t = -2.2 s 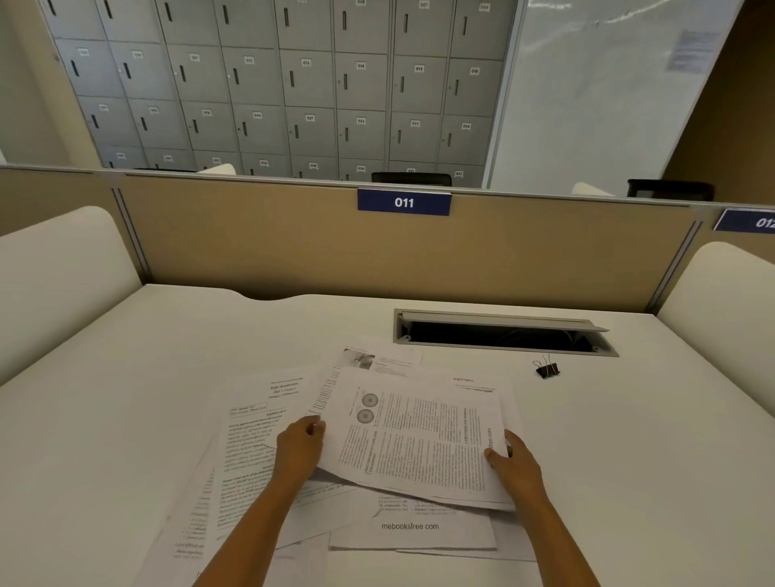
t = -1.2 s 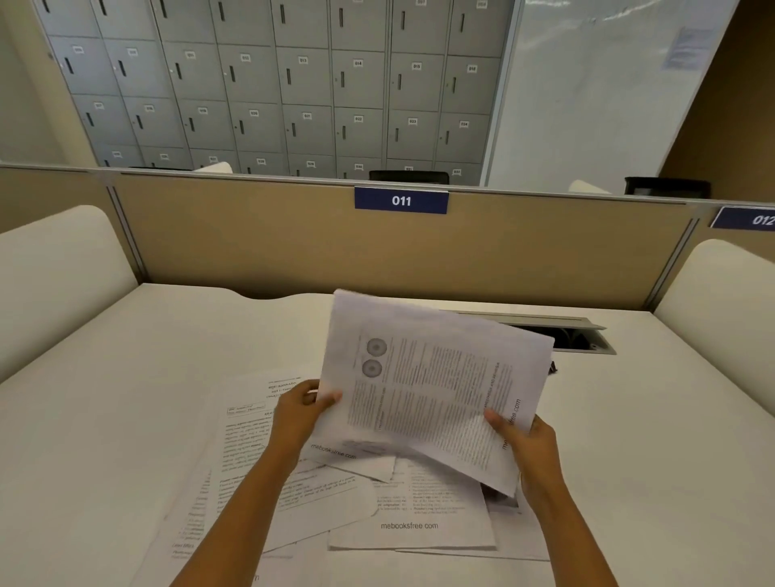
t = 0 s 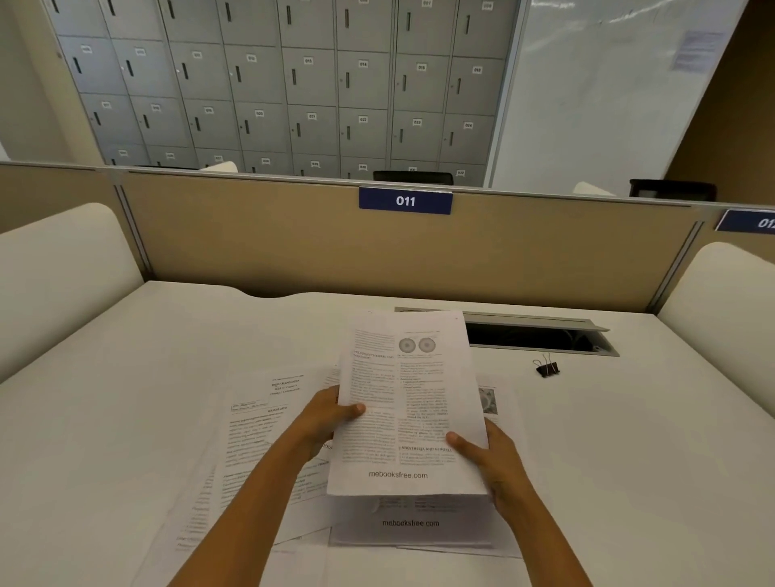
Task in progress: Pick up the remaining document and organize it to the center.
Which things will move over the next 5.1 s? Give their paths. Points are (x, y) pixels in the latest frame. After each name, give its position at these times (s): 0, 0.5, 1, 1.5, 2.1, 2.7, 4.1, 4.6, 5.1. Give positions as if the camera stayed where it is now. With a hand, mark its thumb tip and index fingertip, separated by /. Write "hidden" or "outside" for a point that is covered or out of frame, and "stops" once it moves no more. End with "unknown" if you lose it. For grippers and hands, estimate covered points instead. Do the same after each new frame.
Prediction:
stack of printed papers: (407, 405) (461, 404) (455, 407) (452, 412) (450, 413) (448, 418) (420, 444) (417, 450) (421, 393)
printed sheets with a corner photo: hidden (352, 405) (314, 411) (298, 433) (303, 432) (249, 379) (417, 417) (418, 423) hidden
left hand: (366, 408)/(368, 392) (320, 431)/(277, 402) (252, 442)/(245, 434) (253, 464)/(190, 464) (236, 428)/(229, 420) (193, 383)/(185, 368) (375, 418)/(353, 407) (373, 433)/(351, 413) (368, 401)/(358, 381)
right hand: (446, 439)/(452, 419) (486, 440)/(502, 425) (484, 443)/(498, 428) (482, 444)/(498, 428) (481, 446)/(494, 429) (480, 447)/(494, 429) (465, 462)/(458, 444) (479, 447)/(483, 426) (467, 414)/(476, 397)

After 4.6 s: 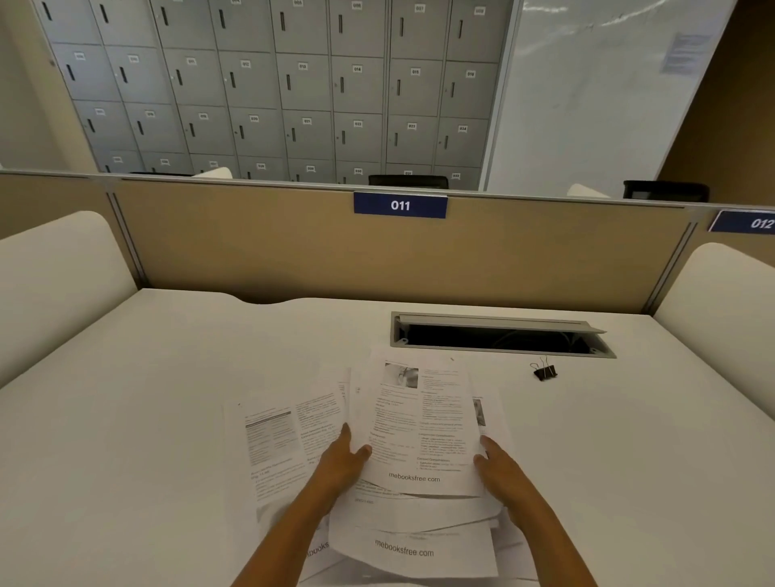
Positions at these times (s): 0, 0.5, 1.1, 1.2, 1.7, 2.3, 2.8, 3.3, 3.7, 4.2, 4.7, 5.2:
stack of printed papers: (415, 458) (418, 399) (432, 392) (434, 396) (436, 396) (429, 401) (433, 410) (430, 403) (396, 355) (393, 415) (411, 447) (411, 445)
left hand: (371, 440)/(348, 420) (365, 408)/(355, 388) (381, 402)/(373, 377) (383, 408)/(376, 380) (376, 385)/(370, 366) (376, 346)/(361, 314) (363, 312)/(362, 312) (383, 364)/(370, 327) (333, 328)/(333, 320) (336, 401)/(313, 391) (309, 430)/(310, 428) (326, 431)/(321, 426)
right hand: (478, 453)/(481, 431) (465, 420)/(473, 403) (465, 439)/(460, 403) (459, 445)/(457, 405) (477, 416)/(492, 380) (457, 425)/(475, 384) (530, 349)/(550, 328) (476, 397)/(503, 358) (478, 412)/(484, 392) (443, 440)/(452, 413) (488, 455)/(504, 436) (488, 453)/(499, 440)

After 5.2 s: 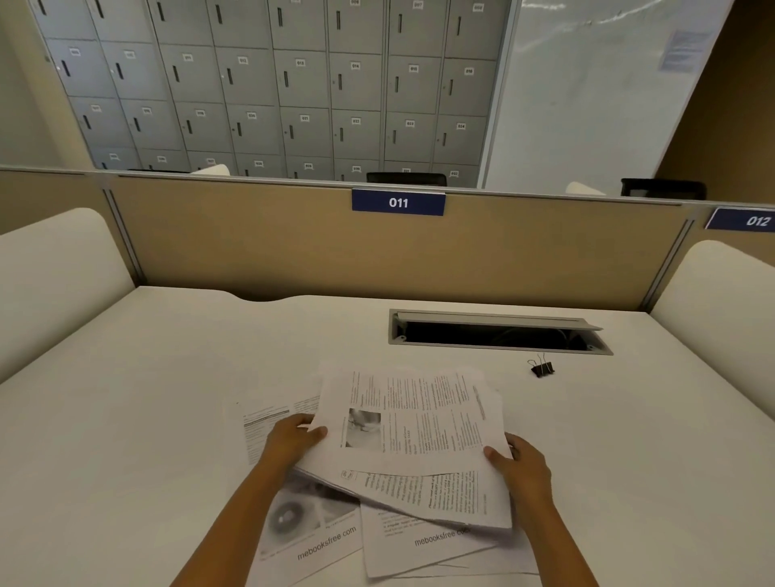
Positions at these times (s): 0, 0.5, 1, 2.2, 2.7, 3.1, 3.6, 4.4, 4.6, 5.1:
stack of printed papers: (409, 442) (422, 390) (426, 403) (428, 409) (428, 406) (444, 371) (380, 399) (399, 445) (397, 454) (400, 476)
left hand: (325, 428)/(319, 423) (351, 394)/(338, 375) (353, 398)/(341, 377) (360, 411)/(350, 382) (360, 409)/(355, 389) (334, 367)/(340, 357) (347, 401)/(348, 384) (364, 448)/(367, 427) (363, 451)/(366, 430) (358, 456)/(356, 440)
right hand: (486, 449)/(496, 436) (489, 418)/(501, 391) (542, 371)/(545, 329) (488, 433)/(495, 409) (495, 440)/(493, 419) (478, 432)/(487, 408) (465, 406)/(476, 392) (461, 405)/(459, 390) (455, 419)/(451, 404) (461, 434)/(450, 423)

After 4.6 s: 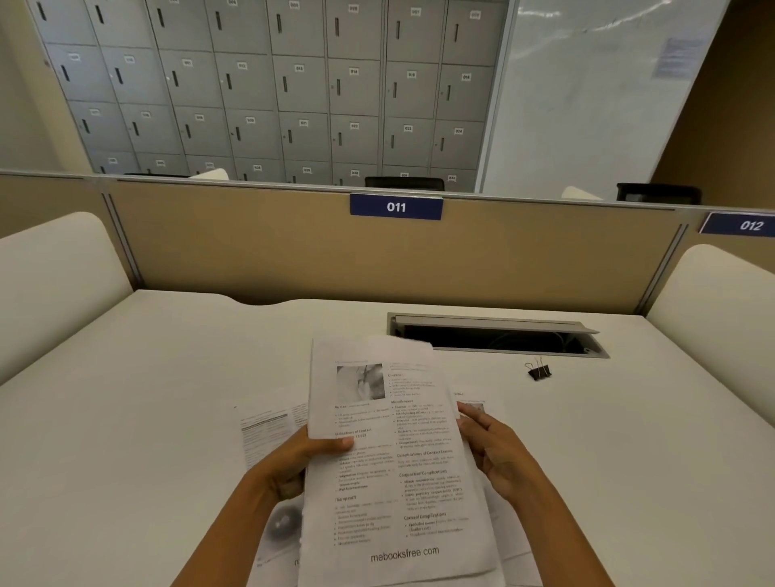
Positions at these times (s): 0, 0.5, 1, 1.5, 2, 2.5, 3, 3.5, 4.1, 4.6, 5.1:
stack of printed papers: (395, 458) (398, 479) (397, 470) (406, 407) (413, 394) (415, 397) (413, 397) (409, 395) (414, 397) (400, 454) (405, 473)
left hand: (361, 454)/(364, 434) (356, 459)/(354, 444) (358, 437)/(349, 413) (364, 384)/(354, 356) (368, 373)/(359, 345) (369, 393)/(367, 372) (353, 374)/(367, 372) (348, 369)/(363, 363) (355, 373)/(363, 366) (339, 388)/(347, 395) (323, 419)/(326, 415)
right hand: (452, 422)/(449, 407) (458, 437)/(448, 426) (441, 444)/(439, 434) (463, 396)/(457, 383) (468, 389)/(471, 368) (503, 362)/(503, 347) (497, 389)/(497, 381) (503, 389)/(487, 373) (488, 363)/(487, 355) (467, 396)/(456, 407) (462, 432)/(456, 440)

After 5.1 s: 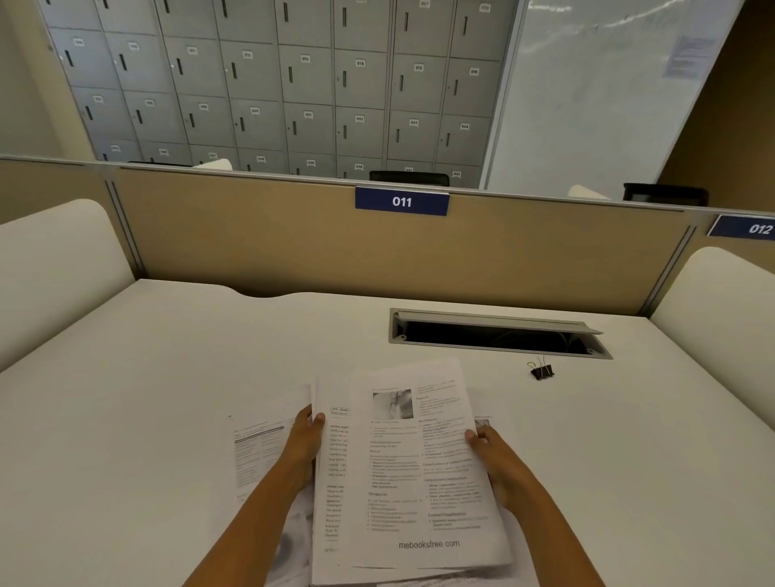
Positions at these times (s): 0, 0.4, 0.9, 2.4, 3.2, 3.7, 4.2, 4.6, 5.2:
stack of printed papers: (406, 470) (396, 478) (391, 465) (402, 362) (404, 436) (402, 437) (424, 364) (420, 387) (402, 366)
left hand: (324, 413)/(327, 409) (323, 416)/(318, 405) (336, 405)/(332, 392) (367, 369)/(365, 366) (317, 443)/(297, 416) (301, 401)/(304, 422) (340, 373)/(331, 357) (342, 394)/(339, 380) (382, 390)/(377, 379)
right hand: (464, 430)/(458, 437) (442, 439)/(450, 419) (427, 431)/(454, 411) (444, 418)/(447, 407) (446, 453)/(471, 431) (465, 449)/(484, 431) (482, 392)/(497, 382) (476, 404)/(484, 396) (416, 412)/(421, 409)

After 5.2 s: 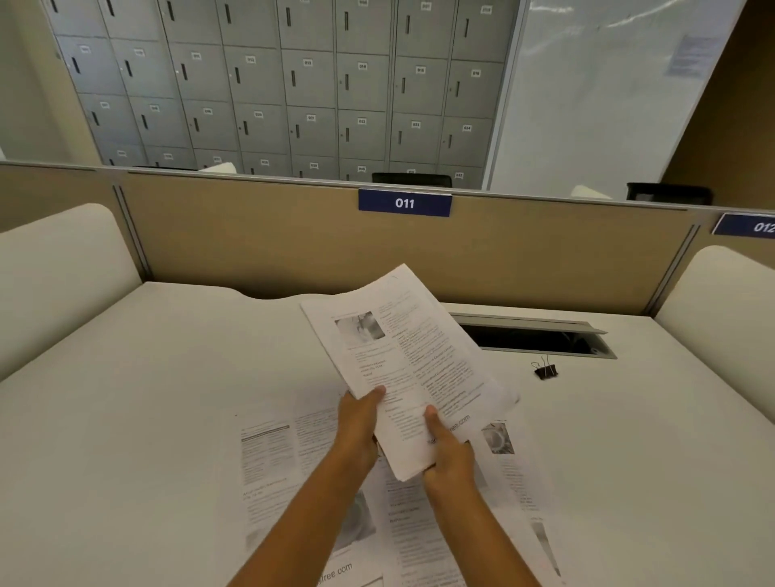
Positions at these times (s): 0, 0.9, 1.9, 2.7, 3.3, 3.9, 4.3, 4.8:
stack of printed papers: (406, 366) (407, 391) (457, 398) (452, 403) (441, 448) (454, 462) (399, 435) (410, 362)
printed sheets with two eye photos: (291, 472) (291, 472) (325, 466) (355, 452) (341, 337) (388, 448) (389, 423) (407, 346)
left hand: (387, 389)/(382, 379) (352, 400)/(349, 389) (303, 450)/(266, 443) (340, 442)/(327, 440) (294, 346)/(288, 348) (349, 432)/(314, 423) (331, 427)/(321, 442) (365, 384)/(350, 353)
right hand: (420, 411)/(425, 409) (447, 431)/(451, 414) (485, 445)/(493, 426) (480, 444)/(490, 429) (453, 456)/(452, 436) (456, 437)/(455, 428) (433, 458)/(430, 447) (434, 403)/(451, 376)

